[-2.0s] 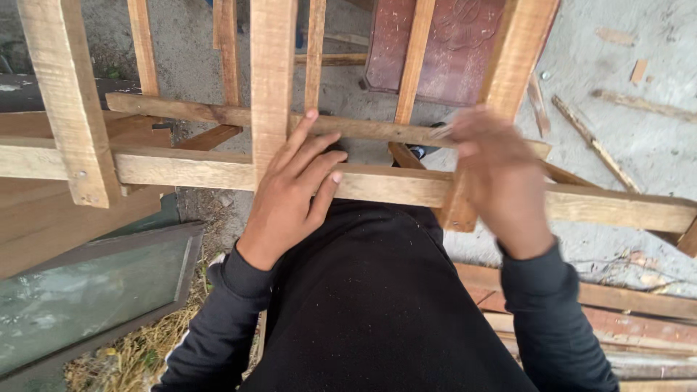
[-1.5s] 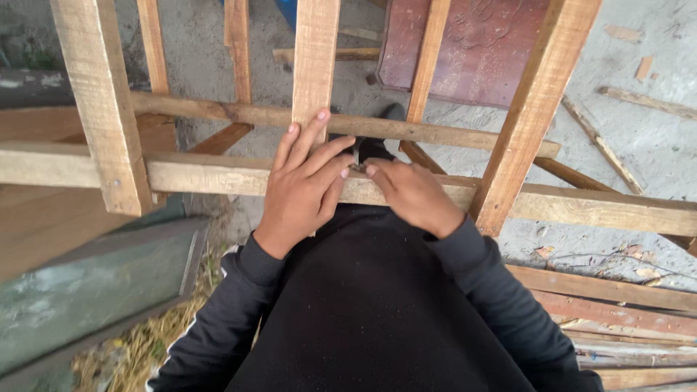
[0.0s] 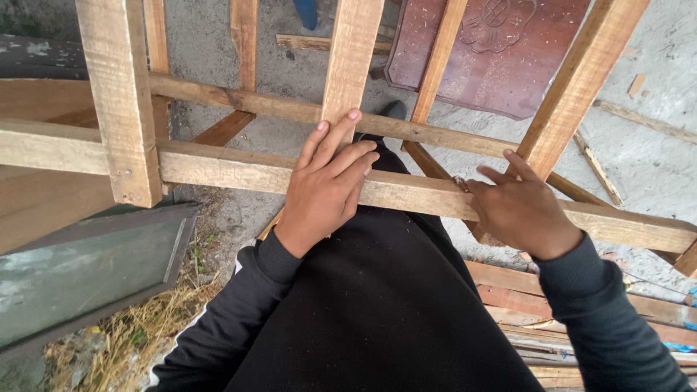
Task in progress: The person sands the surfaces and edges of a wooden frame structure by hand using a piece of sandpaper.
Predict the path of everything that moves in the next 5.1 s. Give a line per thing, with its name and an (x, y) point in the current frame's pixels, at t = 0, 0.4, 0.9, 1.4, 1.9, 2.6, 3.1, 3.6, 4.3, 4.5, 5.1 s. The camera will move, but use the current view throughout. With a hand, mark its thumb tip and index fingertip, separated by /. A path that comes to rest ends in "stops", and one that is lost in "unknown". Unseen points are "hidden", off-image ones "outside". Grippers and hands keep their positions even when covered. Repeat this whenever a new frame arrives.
folded reddish-brown sandpaper: (462, 184) (427, 172) (393, 176) (353, 181) (355, 179) (358, 177) (225, 143) (187, 151) (221, 149) (230, 148) (257, 155)
left hand: (362, 173)/(374, 160) (364, 177)/(375, 163) (361, 176)/(373, 163) (330, 155)/(341, 125) (277, 180)/(278, 166) (294, 178)/(287, 180) (195, 146)/(204, 132) (137, 127)/(157, 118) (128, 118)/(147, 107) stops
right hand: (467, 202)/(464, 187) (439, 186)/(436, 185) (357, 178)/(359, 184) (364, 183)/(354, 173) (352, 174)/(350, 177) (359, 178)/(352, 175) (244, 151)/(253, 133) (187, 153)/(204, 160) (181, 153)/(188, 150) (229, 158)/(240, 147) (263, 176)/(276, 154)

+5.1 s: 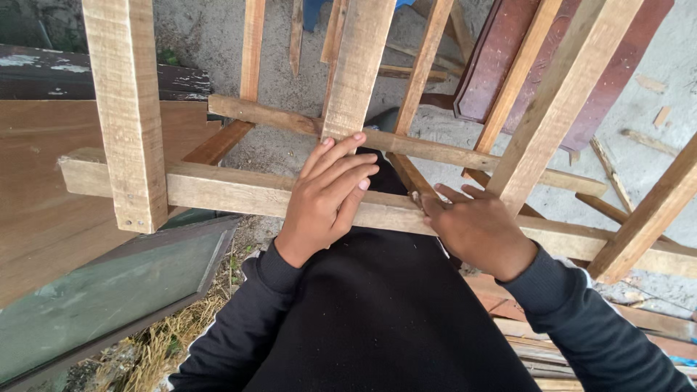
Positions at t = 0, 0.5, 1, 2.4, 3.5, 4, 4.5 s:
folded reddish-brown sandpaper: (417, 198) (422, 194) hidden (370, 188) (378, 190) (364, 191) (349, 193)
left hand: (365, 179)/(375, 168) (362, 185)/(373, 174) (366, 181)/(377, 171) (334, 210)/(350, 181) (357, 196)/(379, 176) (353, 196)/(373, 179) (304, 192)/(302, 190)
right hand: (429, 219)/(432, 197) (430, 197)/(441, 203) (431, 194)/(433, 195) (385, 204)/(383, 206) (386, 195)/(385, 211) (372, 196)/(372, 197) (368, 196)/(373, 206)

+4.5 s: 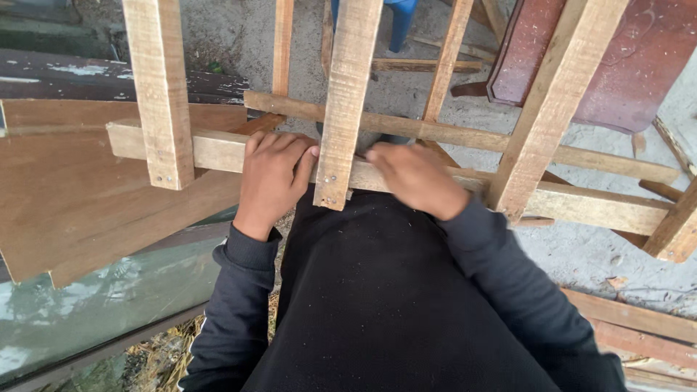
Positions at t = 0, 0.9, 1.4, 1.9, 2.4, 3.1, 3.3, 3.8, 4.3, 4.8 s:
folded reddish-brown sandpaper: (362, 157) (264, 135) hidden hidden hidden (256, 121) (304, 139) (308, 141) hidden hidden
left hand: (314, 150)/(314, 151) (195, 131)/(203, 122) (178, 117)/(194, 109) (181, 116)/(197, 111) (178, 114)/(196, 108) (183, 116)/(198, 117) stops
right hand: (380, 156)/(388, 171) (264, 131)/(275, 123) (199, 128)/(213, 129) (201, 130)/(213, 139) (209, 129)/(212, 133) (271, 117)/(252, 106) (310, 149)/(318, 147) (318, 159)/(333, 162) (328, 144)/(337, 152) (327, 152)/(338, 149)

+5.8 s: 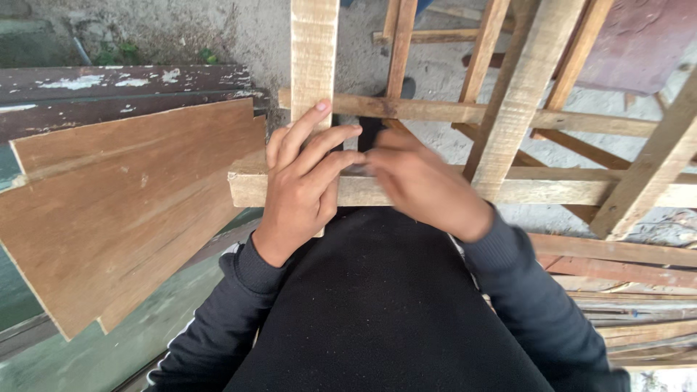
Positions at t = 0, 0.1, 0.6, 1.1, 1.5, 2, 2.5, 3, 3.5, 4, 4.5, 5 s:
folded reddish-brown sandpaper: (360, 167) (394, 133) (470, 138) (401, 172) (350, 197) (331, 186) (332, 187) (341, 157) (338, 176) (332, 168) (332, 171) (324, 154)
left hand: (336, 161)/(357, 160) (335, 162)/(357, 161) (331, 164)/(359, 165) (320, 165)/(347, 153) (280, 160)/(283, 132) (282, 157)/(286, 123) (318, 132)/(341, 105) (340, 126)/(345, 118) (344, 110)/(351, 95) (358, 87)/(353, 76) (362, 93)/(353, 79) (346, 105)/(338, 85)
right hand: (373, 171)/(372, 166) (419, 148)/(405, 131) (472, 164)/(473, 142) (372, 174)/(364, 171) (346, 164)/(328, 166) (325, 186)/(334, 156) (297, 179)/(338, 141) (330, 153)/(338, 120) (326, 189)/(339, 159) (327, 152)/(336, 138) (328, 155)/(345, 151) (318, 139)/(373, 150)

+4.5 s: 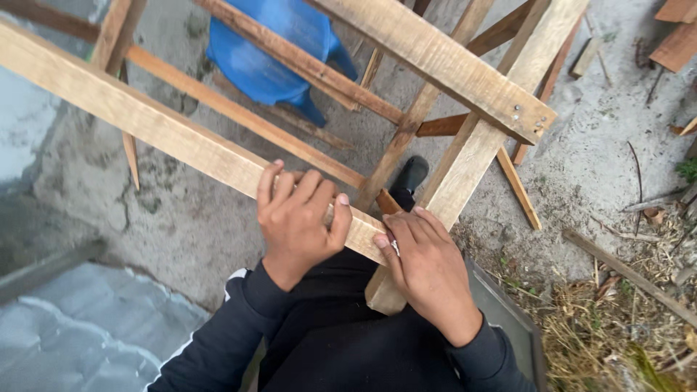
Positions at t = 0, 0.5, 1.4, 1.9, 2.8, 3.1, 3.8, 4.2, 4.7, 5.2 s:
folded reddish-brown sandpaper: (392, 241) (370, 244) (346, 213) (284, 176) (218, 139) (198, 128) (161, 107) (94, 76) (26, 43) outside
left hand: (342, 193)/(332, 193) (339, 215)/(326, 211) (289, 187)/(294, 173) (251, 171)/(262, 160) (176, 122)/(194, 109) (135, 100)/(156, 89) (29, 50)/(53, 45) outside/(18, 30) outside/(23, 32) outside
right hand: (376, 238)/(385, 220) (357, 241)/(386, 206) (337, 239)/(359, 209) (276, 193)/(316, 159) (216, 165)/(254, 138) (185, 141)/(226, 116) (129, 99)/(178, 83) (72, 84)/(108, 65) (6, 66)/(49, 36) outside

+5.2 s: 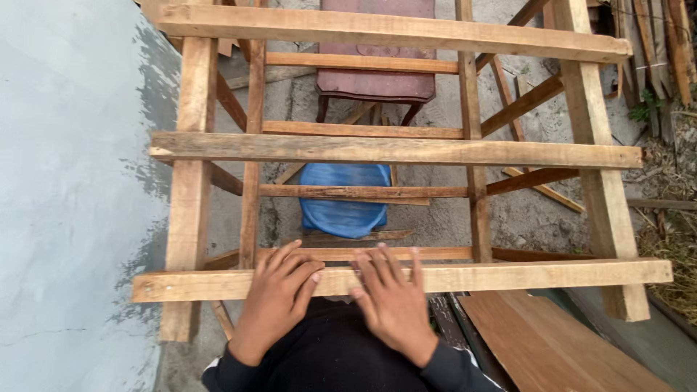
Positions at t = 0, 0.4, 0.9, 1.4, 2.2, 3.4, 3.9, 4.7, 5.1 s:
folded reddish-brown sandpaper: (357, 267) (313, 268) (286, 266) (250, 268) (191, 270) (172, 243) hidden hidden (199, 208)
left hand: (318, 275)/(321, 265) (293, 258)/(297, 253) (266, 265)/(277, 259) (194, 266)/(204, 253) (156, 265)/(174, 258) (164, 233)/(194, 220) (176, 223)/(196, 221) (207, 100)/(222, 101) (206, 109)/(213, 112)
right hand: (347, 288)/(356, 249) (309, 289)/(318, 249) (273, 302)/(287, 252) (208, 302)/(218, 256) (180, 286)/(199, 246) (152, 254)/(190, 239) (155, 250)/(196, 240) (196, 176)/(230, 186) (205, 204)/(225, 213)

